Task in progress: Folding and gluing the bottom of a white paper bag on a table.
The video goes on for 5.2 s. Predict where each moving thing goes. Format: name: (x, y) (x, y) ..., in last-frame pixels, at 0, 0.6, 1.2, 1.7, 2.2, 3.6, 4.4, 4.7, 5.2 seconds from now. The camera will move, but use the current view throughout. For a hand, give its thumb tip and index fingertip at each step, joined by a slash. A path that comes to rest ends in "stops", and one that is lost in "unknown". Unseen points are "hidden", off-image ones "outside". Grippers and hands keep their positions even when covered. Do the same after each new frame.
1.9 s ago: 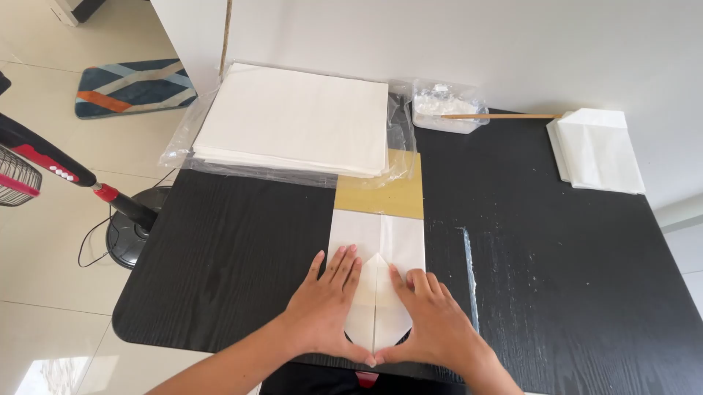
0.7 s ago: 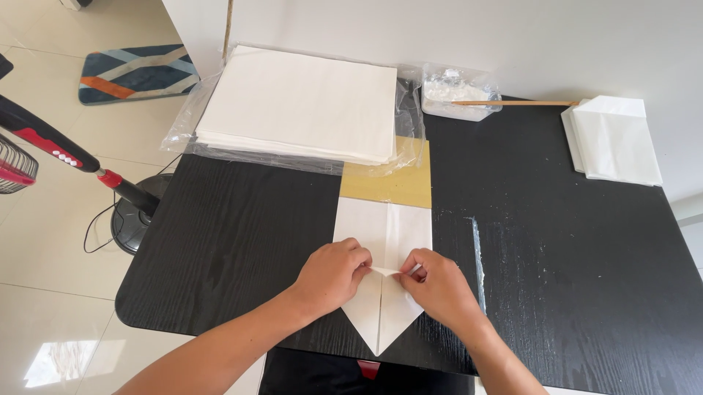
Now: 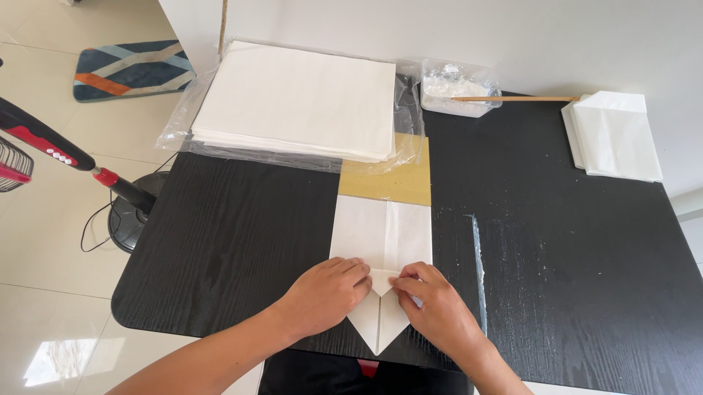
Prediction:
white paper bag: (381, 267) (380, 267) (379, 294) (378, 302) (379, 293) (382, 273) (381, 273) (381, 275) (380, 279)
yellow cardboard template: (384, 172) (384, 172) (384, 195) (384, 199) (384, 199) (385, 181) stops
left hand: (357, 285)/(363, 281) (367, 381)/(378, 288) (358, 359)/(378, 329) (355, 362)/(386, 344) (369, 365)/(370, 352) (380, 314)/(371, 266) (356, 338)/(359, 306) (352, 330)/(357, 306) (350, 335)/(358, 305)
right hand: (398, 291)/(389, 283) (386, 332)/(384, 291) (393, 362)/(380, 329) (392, 376)/(383, 360) (390, 363)/(394, 358) (394, 328)/(400, 296) (390, 337)/(402, 301) (400, 344)/(402, 300) (404, 318)/(401, 295)

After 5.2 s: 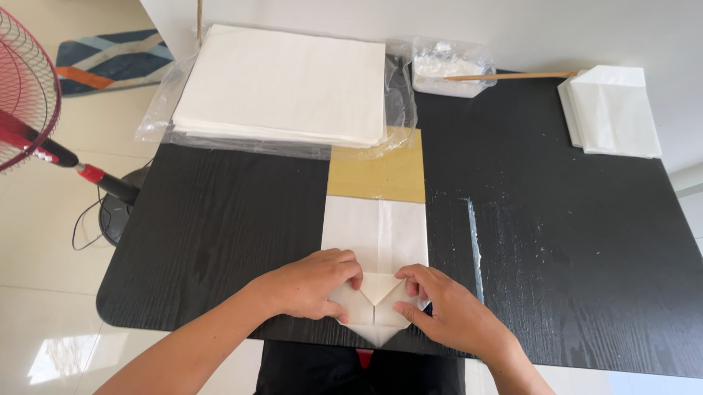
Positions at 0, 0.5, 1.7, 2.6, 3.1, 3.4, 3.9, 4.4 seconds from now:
white paper bag: (375, 267) (375, 271) (370, 277) (371, 271) (374, 263) (376, 264) (381, 246) (379, 258)
wooden-handled glue brush: (507, 76) (507, 76) (507, 76) (507, 76) (507, 76) (507, 76) (519, 53) (525, 73)
left hand: (345, 324)/(352, 293) (359, 345)/(350, 332) (340, 343)/(354, 326) (367, 312)/(341, 270) (363, 292)/(350, 257) (364, 281)/(348, 269) (370, 279)/(354, 271) (369, 271)/(354, 266)
right hand: (399, 305)/(396, 281) (400, 345)/(405, 339) (394, 348)/(396, 346) (377, 315)/(398, 305) (433, 230)/(438, 231) (519, 87)/(512, 104) (526, 47)/(516, 55) (541, 68)/(535, 78)

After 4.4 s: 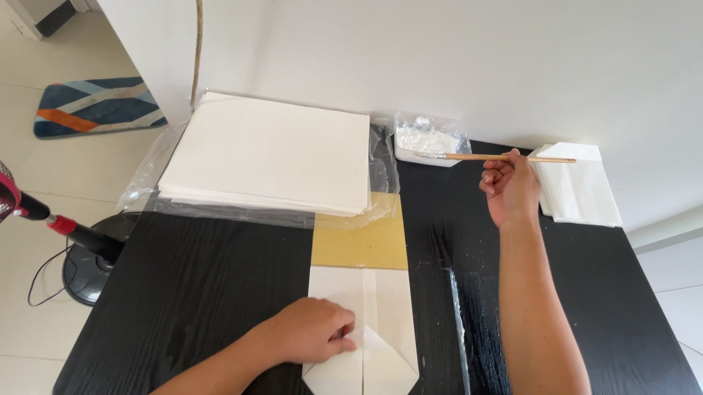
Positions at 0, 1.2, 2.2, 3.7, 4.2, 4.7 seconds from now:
white paper bag: (362, 332) (362, 337) (361, 338) hidden (359, 311) (358, 309)
wooden-handled glue brush: (497, 158) (467, 289) (462, 294) (480, 126) stops
left hand: (352, 348)/(338, 342) (345, 336)/(335, 344) (343, 337)/(331, 344) unknown
right hand: (510, 153)/(505, 162) (432, 305)/(441, 295) (430, 312)/(437, 307) (470, 125)/(472, 128) stops

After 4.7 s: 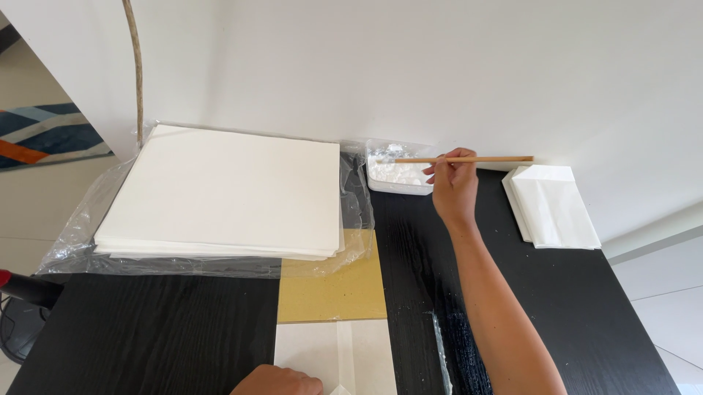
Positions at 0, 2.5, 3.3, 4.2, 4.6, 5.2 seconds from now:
white paper bag: (336, 364) (337, 366) outside stops
wooden-handled glue brush: (455, 159) (501, 191) (442, 329) (470, 340) (459, 348) (468, 349)
right hand: (444, 160)/(447, 160) (503, 187)/(503, 189) (420, 350)/(410, 352) (429, 350)/(420, 355) (423, 364)/(414, 369) (428, 364)/(420, 370)

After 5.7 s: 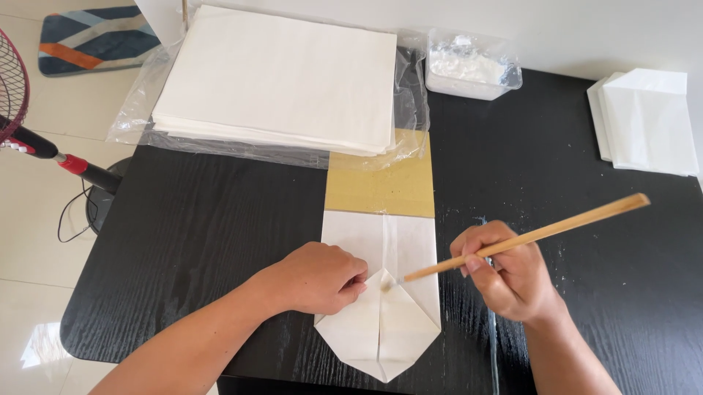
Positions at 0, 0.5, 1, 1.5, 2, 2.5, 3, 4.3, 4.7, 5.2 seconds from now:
wooden-handled glue brush: (518, 241) (539, 245) (549, 240) (544, 226) (506, 215) (510, 221) (520, 224) (528, 227) (537, 231) (525, 237)
right hand: (477, 251)/(464, 255) (486, 254)/(473, 256) (505, 252)/(498, 255) (508, 241)/(498, 246) (478, 219)/(470, 235) (477, 229)/(472, 244) (485, 223)/(476, 240) (487, 230)/(481, 250) (489, 234)/(483, 252) (478, 240)/(473, 262)

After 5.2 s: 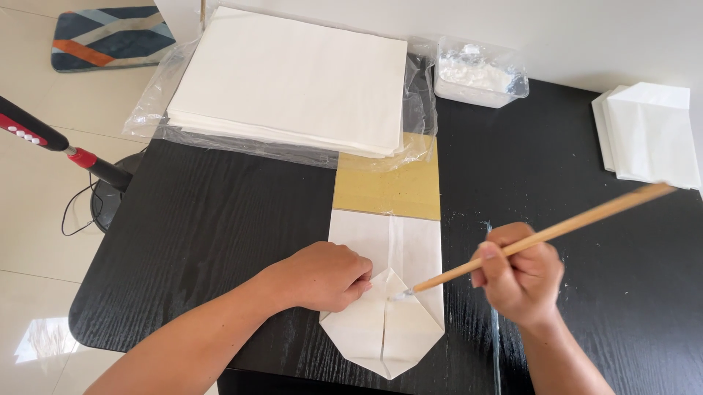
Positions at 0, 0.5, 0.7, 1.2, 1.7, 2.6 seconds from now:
wooden-handled glue brush: (533, 240) (521, 246) (518, 240) (529, 251) (520, 265) (539, 277)
left hand: (362, 284)/(347, 294) (362, 284)/(348, 294) (361, 284)/(347, 294) (361, 301)/(349, 296) (360, 301)/(349, 296) (352, 312)/(345, 297)
right hand: (486, 242)/(480, 263) (480, 242)/(474, 260) (480, 239)/(472, 256) (484, 253)/(474, 263) (468, 263)/(469, 271) (482, 268)/(482, 286)

